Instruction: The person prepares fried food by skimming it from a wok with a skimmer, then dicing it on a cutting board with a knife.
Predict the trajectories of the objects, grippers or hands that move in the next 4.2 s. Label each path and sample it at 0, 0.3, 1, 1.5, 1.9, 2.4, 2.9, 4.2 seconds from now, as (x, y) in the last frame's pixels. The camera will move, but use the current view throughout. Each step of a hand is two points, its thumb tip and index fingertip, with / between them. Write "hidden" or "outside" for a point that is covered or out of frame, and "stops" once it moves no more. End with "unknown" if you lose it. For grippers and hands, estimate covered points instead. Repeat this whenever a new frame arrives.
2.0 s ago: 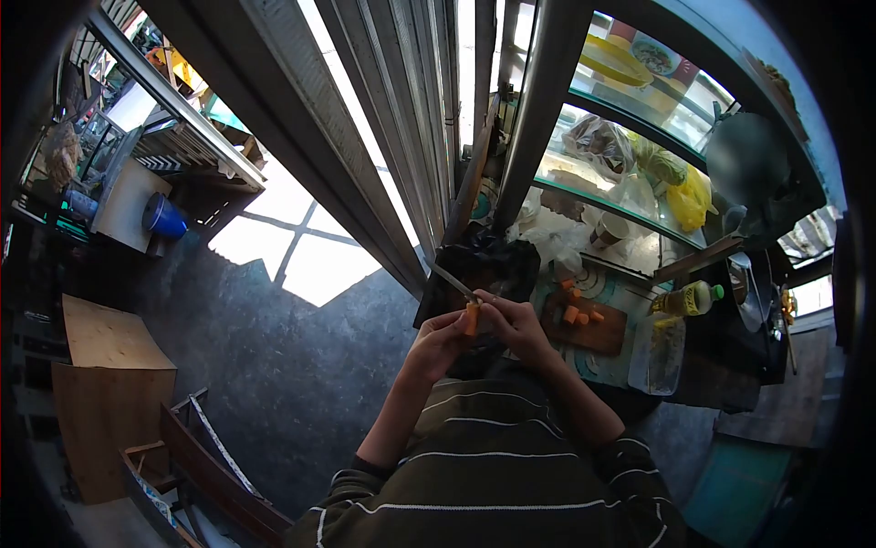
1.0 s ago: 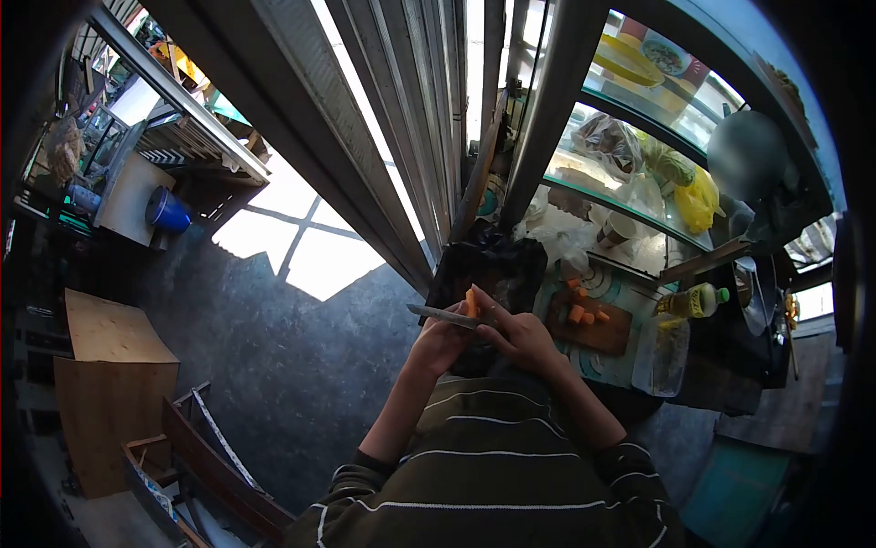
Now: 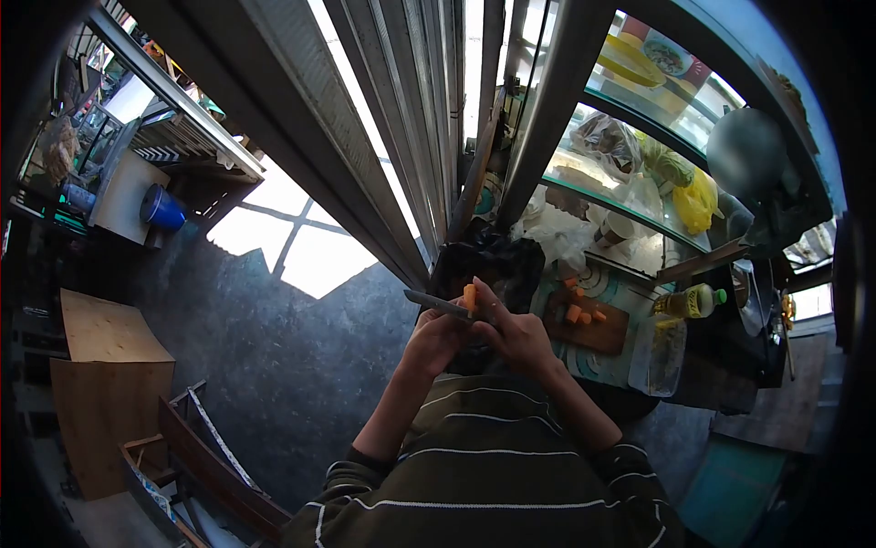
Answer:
small kitchen knife: (441, 304) (446, 306) (448, 289) (443, 295) (461, 282) (439, 330) stops
trimmed carrot piece: (469, 299) (474, 302) (466, 321) (462, 317) (459, 312) (461, 312) (466, 307) (469, 316)
right hand: (478, 326)/(482, 278) (489, 326)/(486, 280) (482, 319)/(476, 291) (477, 322)/(470, 292) (487, 308)/(479, 284) (476, 345)/(470, 305) (476, 349)/(470, 311) (480, 346)/(483, 295)

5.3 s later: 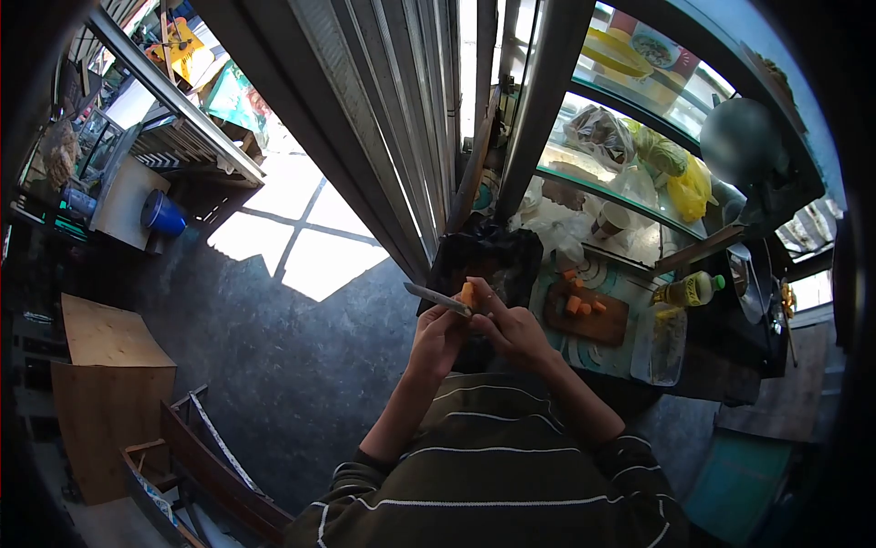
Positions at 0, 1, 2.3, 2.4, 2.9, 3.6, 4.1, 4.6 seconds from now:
small kitchen knife: (441, 299) (442, 274) (441, 306) (443, 309) (471, 272) (446, 312) stops
right hand: (476, 320)/(480, 274) (476, 303)/(471, 271) (478, 322)/(482, 274) (479, 324)/(483, 275) (489, 304)/(506, 256) (483, 319)/(486, 271) stops

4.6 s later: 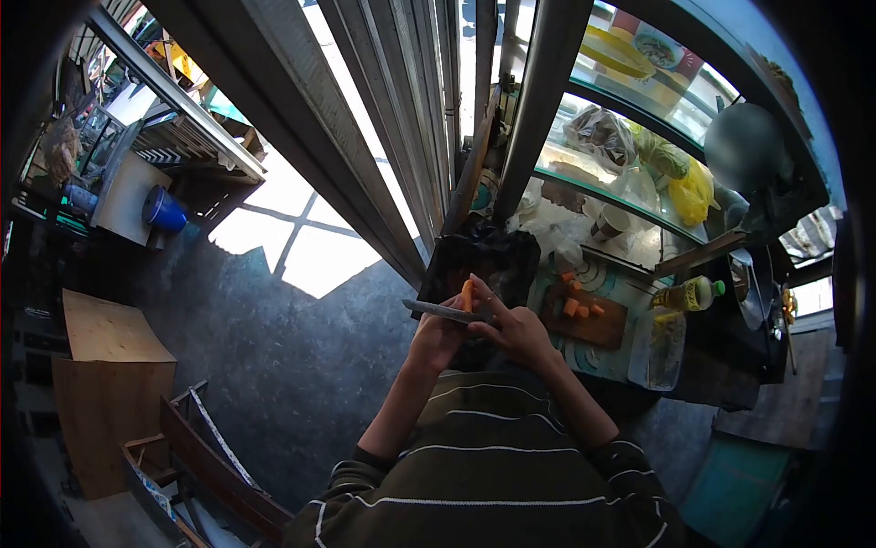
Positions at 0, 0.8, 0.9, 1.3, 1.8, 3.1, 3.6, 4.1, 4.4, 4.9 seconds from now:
trimmed carrot piece: (467, 296) (465, 300) (465, 302) (464, 309) (463, 316) (456, 299) stops

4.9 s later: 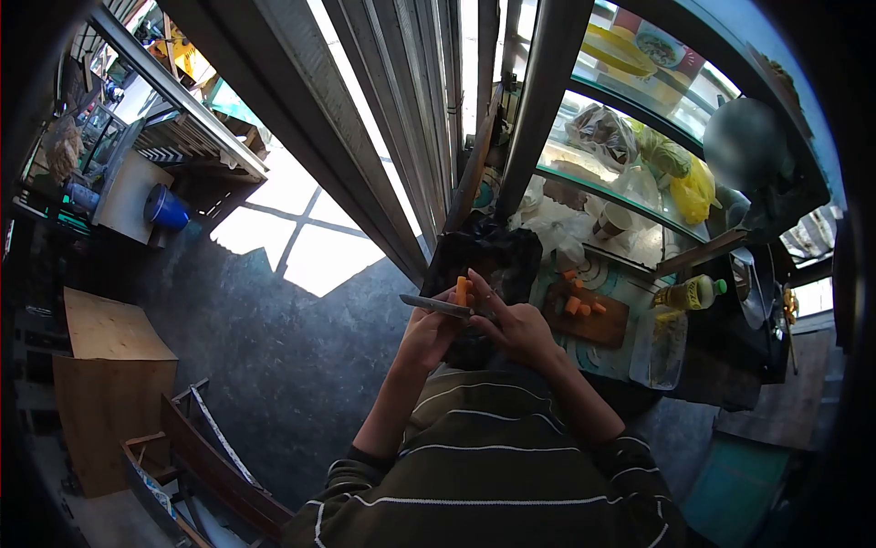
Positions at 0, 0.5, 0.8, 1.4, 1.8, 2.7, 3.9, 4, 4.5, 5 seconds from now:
small kitchen knife: (438, 306) (434, 304) (436, 292) (442, 295) (435, 281) (453, 277) (461, 263) (461, 263) (435, 308) (436, 311)
right hand: (475, 320)/(477, 271) (471, 322)/(475, 271) (472, 317)/(474, 271) (480, 314)/(474, 277) (468, 306)/(461, 277) (486, 293)/(480, 264) (491, 296)/(489, 275) (489, 297)/(488, 272) (474, 320)/(474, 276) (473, 323)/(473, 275)

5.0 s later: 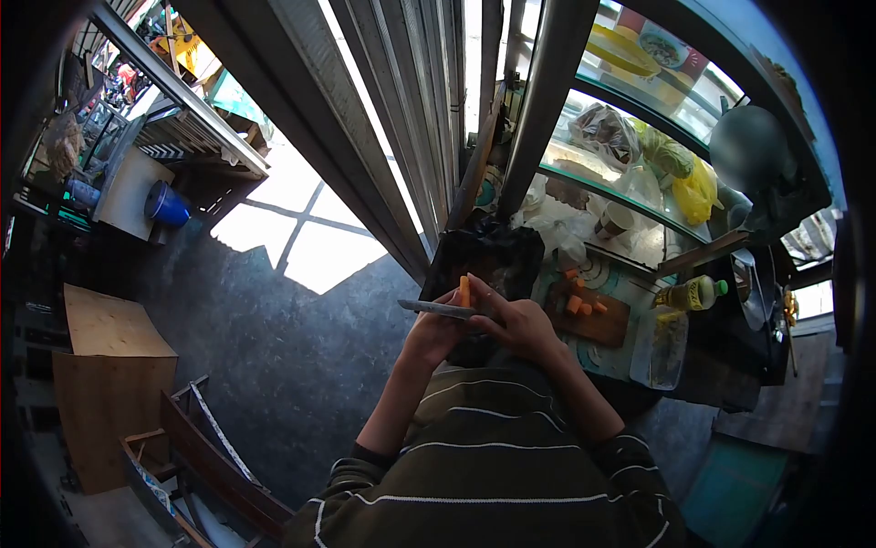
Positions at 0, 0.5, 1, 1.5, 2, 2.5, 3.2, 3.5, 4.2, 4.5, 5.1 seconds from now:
small kitchen knife: (438, 308) (434, 306) (438, 302) (443, 288) (461, 273) (464, 268) (607, 344) (619, 356) (610, 291) stops
trimmed carrot piece: (465, 294) (467, 297) (469, 300) (471, 307) (468, 307) (466, 310) (565, 336) (557, 301) (571, 306) (565, 302) hidden
right hand: (475, 321)/(476, 273) (473, 324)/(474, 274) (479, 320)/(474, 277) (485, 310)/(474, 280) (490, 296)/(479, 272) (488, 301)/(484, 274) (597, 365)/(603, 360) (613, 368)/(616, 363) (606, 312)/(614, 304) (604, 314)/(608, 312) (603, 316)/(607, 315)

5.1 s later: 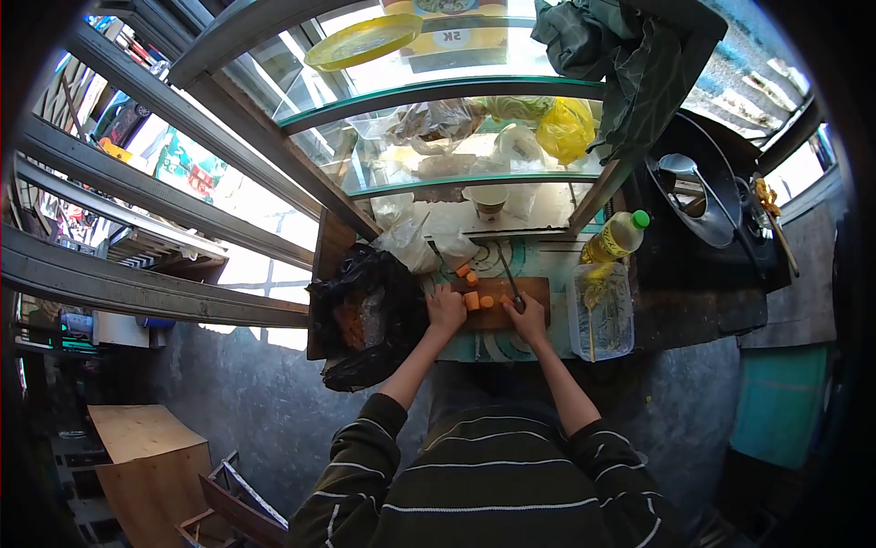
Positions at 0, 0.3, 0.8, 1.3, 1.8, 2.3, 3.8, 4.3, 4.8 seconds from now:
small kitchen knife: (509, 277) (510, 276) (511, 276) (514, 275) (456, 283) (487, 280) (505, 276) (483, 282) (471, 285)
round carrot chunk: (486, 301) (486, 301) (486, 301) (486, 301) (486, 301) (489, 298) (457, 317) stops
small carrot piece: hidden hidden hidden (507, 301) (508, 302) hidden hidden (480, 307) hidden
short carrot chunk: (463, 270) (463, 270) (463, 270) (463, 270) (463, 270) (463, 270) (462, 270) (451, 269) (440, 308)
left hand: (461, 306)/(456, 300) (464, 305)/(458, 301) (465, 305)/(457, 301) (465, 305)/(456, 300) (440, 304)/(443, 304) (466, 314)/(455, 288) (470, 271)/(452, 271) (460, 272)/(447, 271) (455, 303)/(442, 303)
right hand: (506, 303)/(515, 298) (507, 303)/(516, 298) (507, 304)/(516, 299) (510, 303)/(519, 296) (463, 319)/(473, 293) (492, 304)/(502, 293) (503, 304)/(513, 294) (483, 312)/(491, 306) (473, 313)/(482, 308)

